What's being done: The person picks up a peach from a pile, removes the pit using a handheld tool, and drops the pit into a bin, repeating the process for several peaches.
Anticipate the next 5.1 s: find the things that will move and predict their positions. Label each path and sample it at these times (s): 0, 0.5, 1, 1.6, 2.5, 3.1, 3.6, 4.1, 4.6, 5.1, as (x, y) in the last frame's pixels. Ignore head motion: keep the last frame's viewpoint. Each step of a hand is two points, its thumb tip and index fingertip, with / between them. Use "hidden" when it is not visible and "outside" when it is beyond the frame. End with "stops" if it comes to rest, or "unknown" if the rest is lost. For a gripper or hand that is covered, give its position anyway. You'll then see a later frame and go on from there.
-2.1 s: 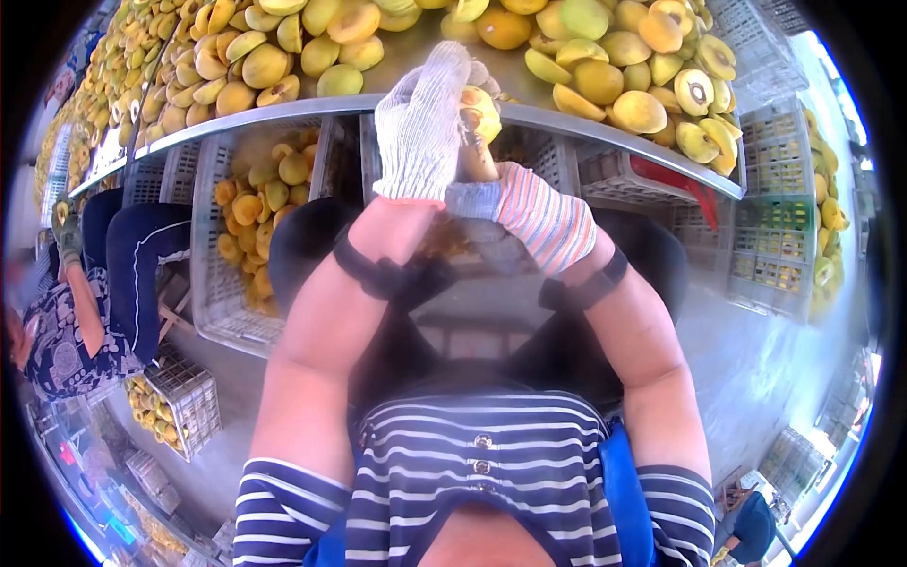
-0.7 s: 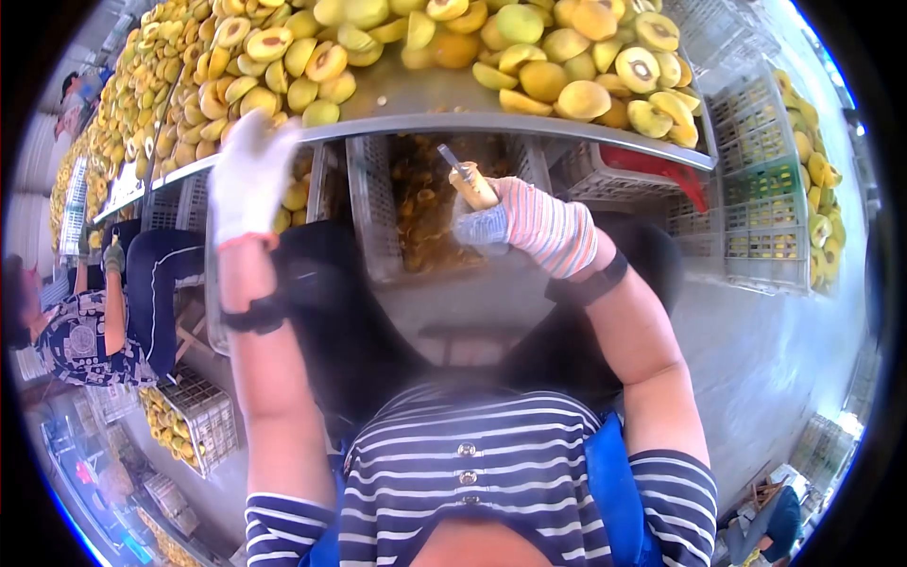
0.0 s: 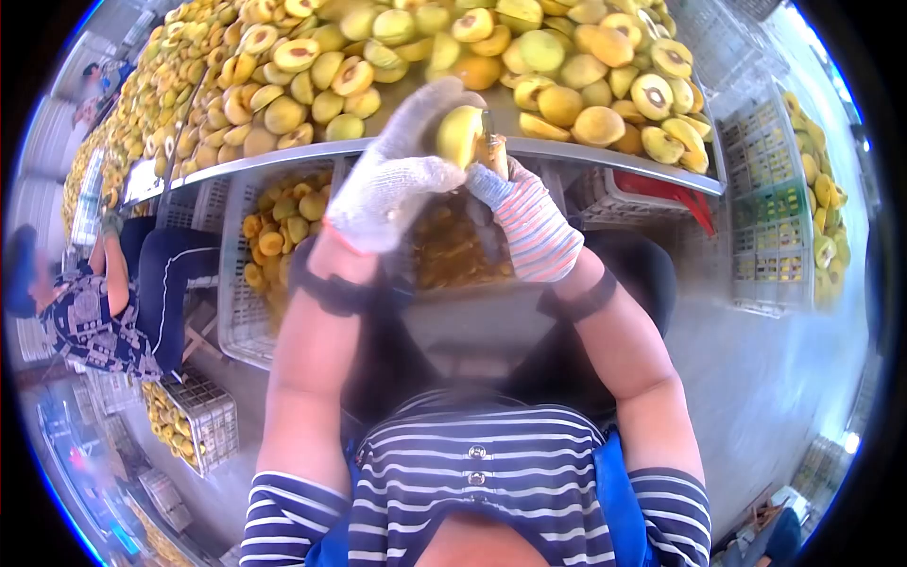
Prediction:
wooden-handled pitting tool: (496, 153) (441, 156) (431, 170) (441, 192) (508, 179) (511, 222) (605, 145) (474, 150) (450, 175) (486, 213)
yellow-green peach half: (459, 136) (417, 135) (420, 148) (411, 168) (479, 153) (318, 176) hidden hidden hidden hidden
golden peach half: (543, 129) (543, 129) (543, 129) (543, 129) (543, 129) (543, 129) (530, 111) (432, 136) (439, 147) (256, 182)
left hand: (453, 160)/(461, 89) (383, 98)/(424, 99) (402, 104)/(445, 113) (385, 113)/(418, 122) (454, 94)/(488, 106) (341, 154)/(322, 124) (557, 126)/(532, 102) (391, 97)/(435, 89) (420, 95)/(451, 107) (240, 133)/(263, 124)
right hand: (468, 166)/(463, 168) (413, 182)/(424, 156) (423, 193)/(426, 220) (427, 225)/(449, 237) (487, 215)/(488, 230) (500, 258)/(519, 239) (571, 155)/(571, 152) (450, 171)/(451, 167) (432, 197)/(430, 216) (482, 253)/(482, 240)

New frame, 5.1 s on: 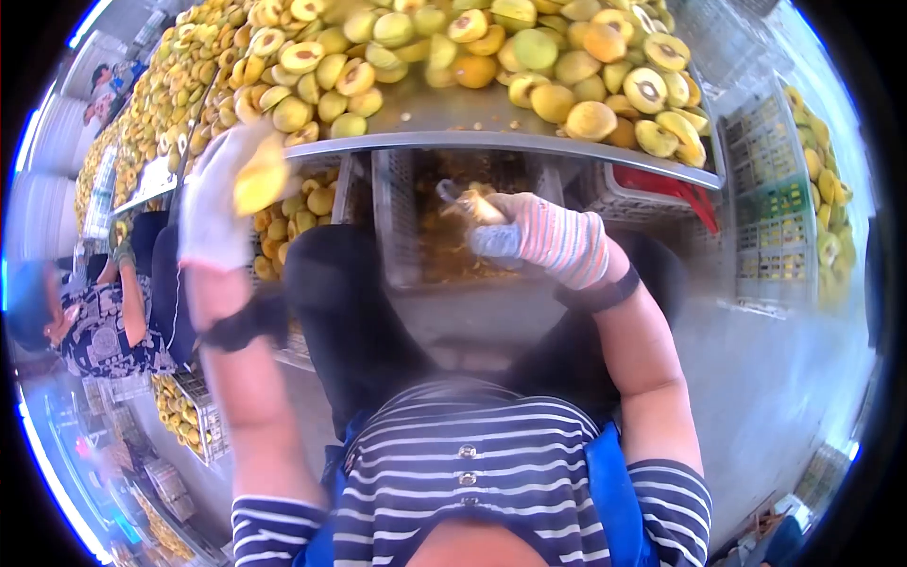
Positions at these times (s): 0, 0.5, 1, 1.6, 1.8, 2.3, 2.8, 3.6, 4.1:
wooden-handled pitting tool: (473, 204) (537, 145) (452, 157) (419, 184) (424, 172) (431, 178) (444, 189) (447, 180) (484, 172)
yellow peach half: (553, 102) (552, 101) (409, 141) (389, 160) (384, 150) (427, 151) (451, 166) (428, 140) hidden
left hand: (246, 132)/(267, 124) (533, 91)/(529, 62) (381, 93)/(425, 96) (389, 107)/(411, 131) (372, 95)/(413, 109) (429, 100)/(449, 123) (466, 137)/(470, 150) (400, 95)/(442, 102) (284, 138)/(247, 131)
right hand: (468, 241)/(471, 231) (509, 160)/(509, 161) (426, 179)/(429, 169) (402, 218)/(404, 195) (411, 201)/(417, 215) (417, 199)/(420, 220) (424, 211)/(437, 228) (450, 193)/(455, 227) (464, 200)/(485, 222)

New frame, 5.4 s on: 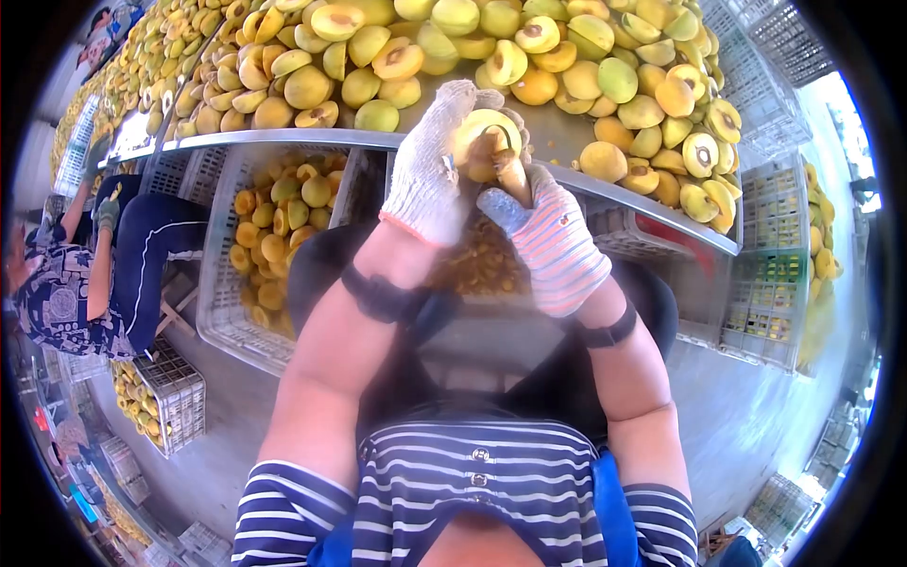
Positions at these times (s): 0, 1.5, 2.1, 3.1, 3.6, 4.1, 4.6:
wooden-handled pitting tool: (509, 169) (515, 238) (502, 174) (508, 184) (492, 193) (484, 206) (485, 211)
greenish peach half: (376, 118) hidden (466, 152) (473, 147) (478, 161) (486, 172) (498, 181)
left hand: (449, 90)/(495, 99) (411, 111)/(368, 95) (443, 101)/(474, 112) (451, 111)/(470, 105) (451, 113)/(479, 121) (491, 127)/(501, 147) (514, 135)/(517, 149)
right hand: (478, 192)/(490, 166) (524, 263)/(539, 242) (473, 205)/(491, 194) (479, 208)/(497, 198) (467, 230)/(481, 213) (480, 258)/(469, 247) (459, 245)/(457, 251)

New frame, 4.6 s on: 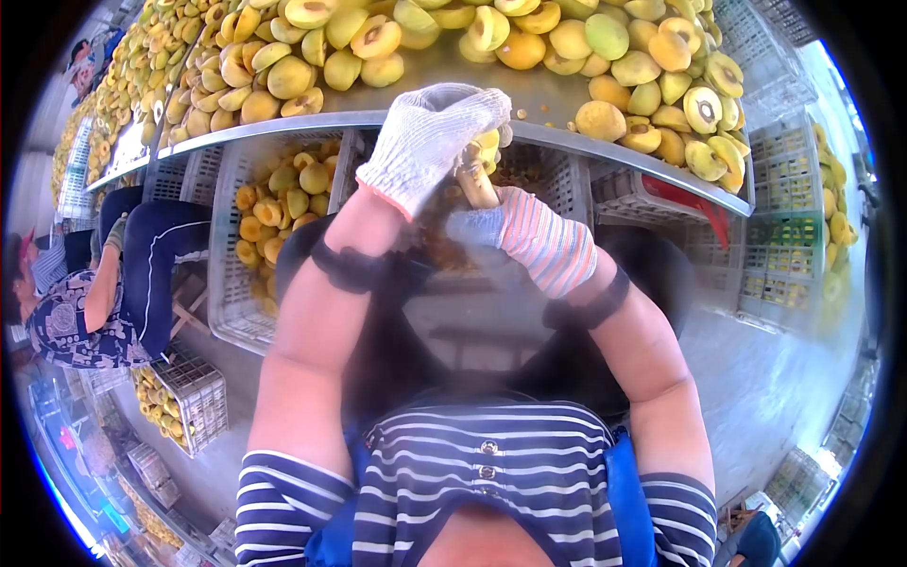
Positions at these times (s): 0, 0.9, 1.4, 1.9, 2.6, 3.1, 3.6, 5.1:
wooden-handled pitting tool: (473, 179) (480, 204) (538, 119) (551, 112) (496, 156) (493, 173) (507, 214) (495, 143)
golden peach half: (302, 103) (385, 95) (433, 95) (501, 125) (493, 114) (502, 136) (300, 174) hidden
left hand: (494, 97)/(501, 112) (309, 101)/(269, 104) (441, 116)/(424, 77) (522, 100)/(508, 71) (475, 71)/(498, 73) (509, 73)/(526, 105) (267, 118)/(294, 120) (446, 75)/(470, 65)
right hand: (448, 216)/(448, 222) (473, 249)/(482, 238) (507, 136)/(504, 142) (506, 130)/(519, 110) (457, 201)/(459, 200) (472, 205)/(471, 224) (508, 261)/(503, 227) (494, 163)/(515, 146)

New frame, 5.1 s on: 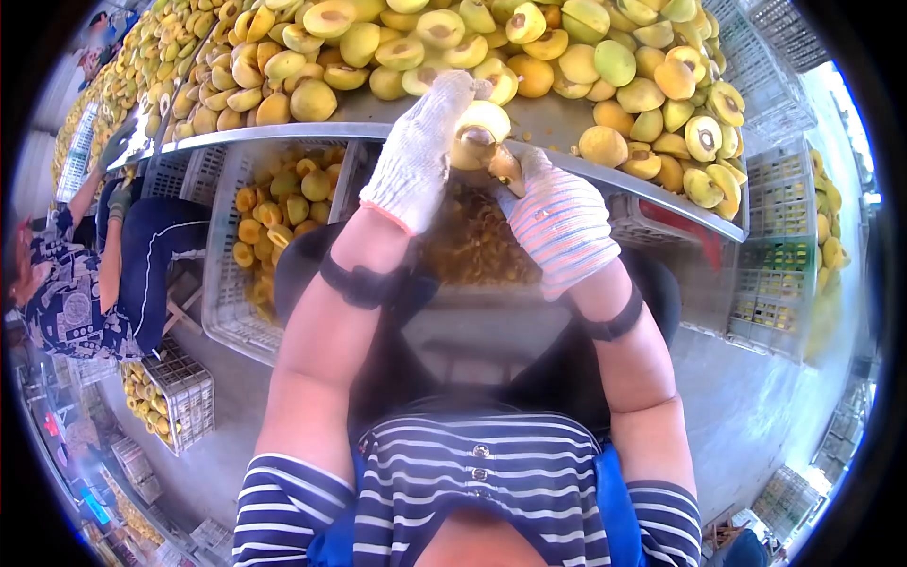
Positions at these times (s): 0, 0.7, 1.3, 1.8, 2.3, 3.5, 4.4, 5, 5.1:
wooden-handled pitting tool: (502, 164) (495, 174) (492, 179) (485, 194) (483, 215) (586, 152) (523, 175) (498, 195) (493, 197)
yellow peach half: (479, 133) (477, 142) (484, 150) (477, 154) (480, 168) hidden hidden hidden hidden
yellow peach half: hidden hidden hidden hidden hidden (537, 166) (470, 156) (475, 171) (473, 174)
left hand: (461, 96)/(483, 86) (468, 111)/(476, 92) (471, 136)/(490, 107) (458, 108)/(488, 107) (462, 90)/(506, 121) (509, 195)/(535, 139) (441, 83)/(476, 105) (465, 96)/(491, 125) (475, 102)/(490, 131)
right hand: (499, 184)/(520, 168) (498, 194)/(518, 185) (490, 202)/(510, 195) (464, 226)/(470, 240) (476, 264)/(484, 271) (577, 150)/(543, 178) (497, 200)/(526, 174) (497, 214)/(520, 207) (496, 217)/(517, 209)

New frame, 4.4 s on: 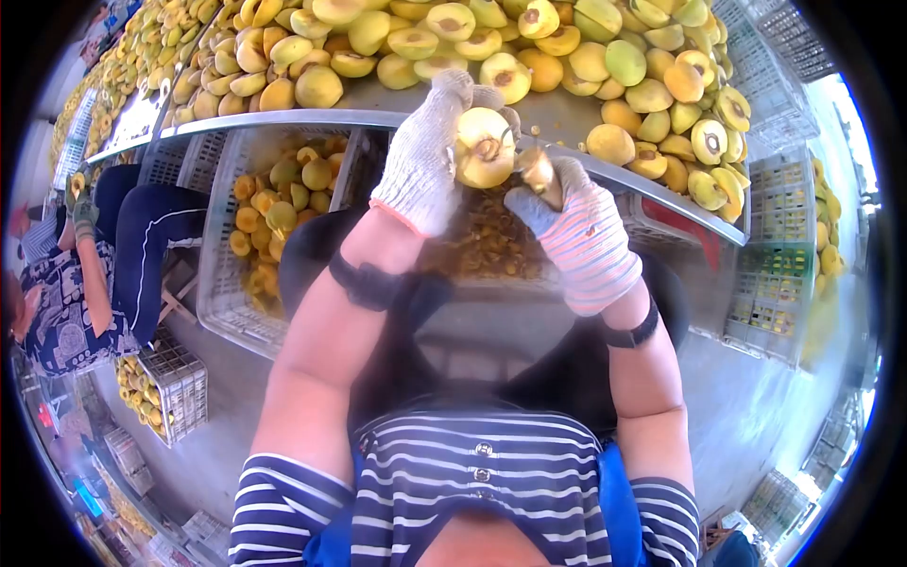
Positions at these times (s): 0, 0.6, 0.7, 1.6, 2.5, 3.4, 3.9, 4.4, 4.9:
wooden-handled pitting tool: (534, 169) (506, 188) (501, 191) (496, 175) (500, 196) (519, 224) (540, 264) (613, 153) (541, 153)
pale green peach half: (439, 64) (439, 64) (439, 64) (439, 64) (439, 64) (439, 64) (439, 64) (542, 146) (512, 135)
left hand: (458, 72)/(491, 97) (480, 86)/(504, 118) (489, 93)/(502, 123) (467, 90)/(502, 98) (500, 97)/(522, 132) (458, 72)/(502, 113) (453, 90)/(420, 54) (535, 184)/(563, 105) (521, 107)/(541, 100)
right hand: (508, 193)/(537, 168) (506, 207)/(529, 201) (504, 210)/(524, 203) (477, 208)/(464, 196) (488, 257)/(477, 244) (508, 266)/(504, 277) (560, 278)/(568, 269) (583, 157)/(567, 151) (516, 163)/(545, 120)

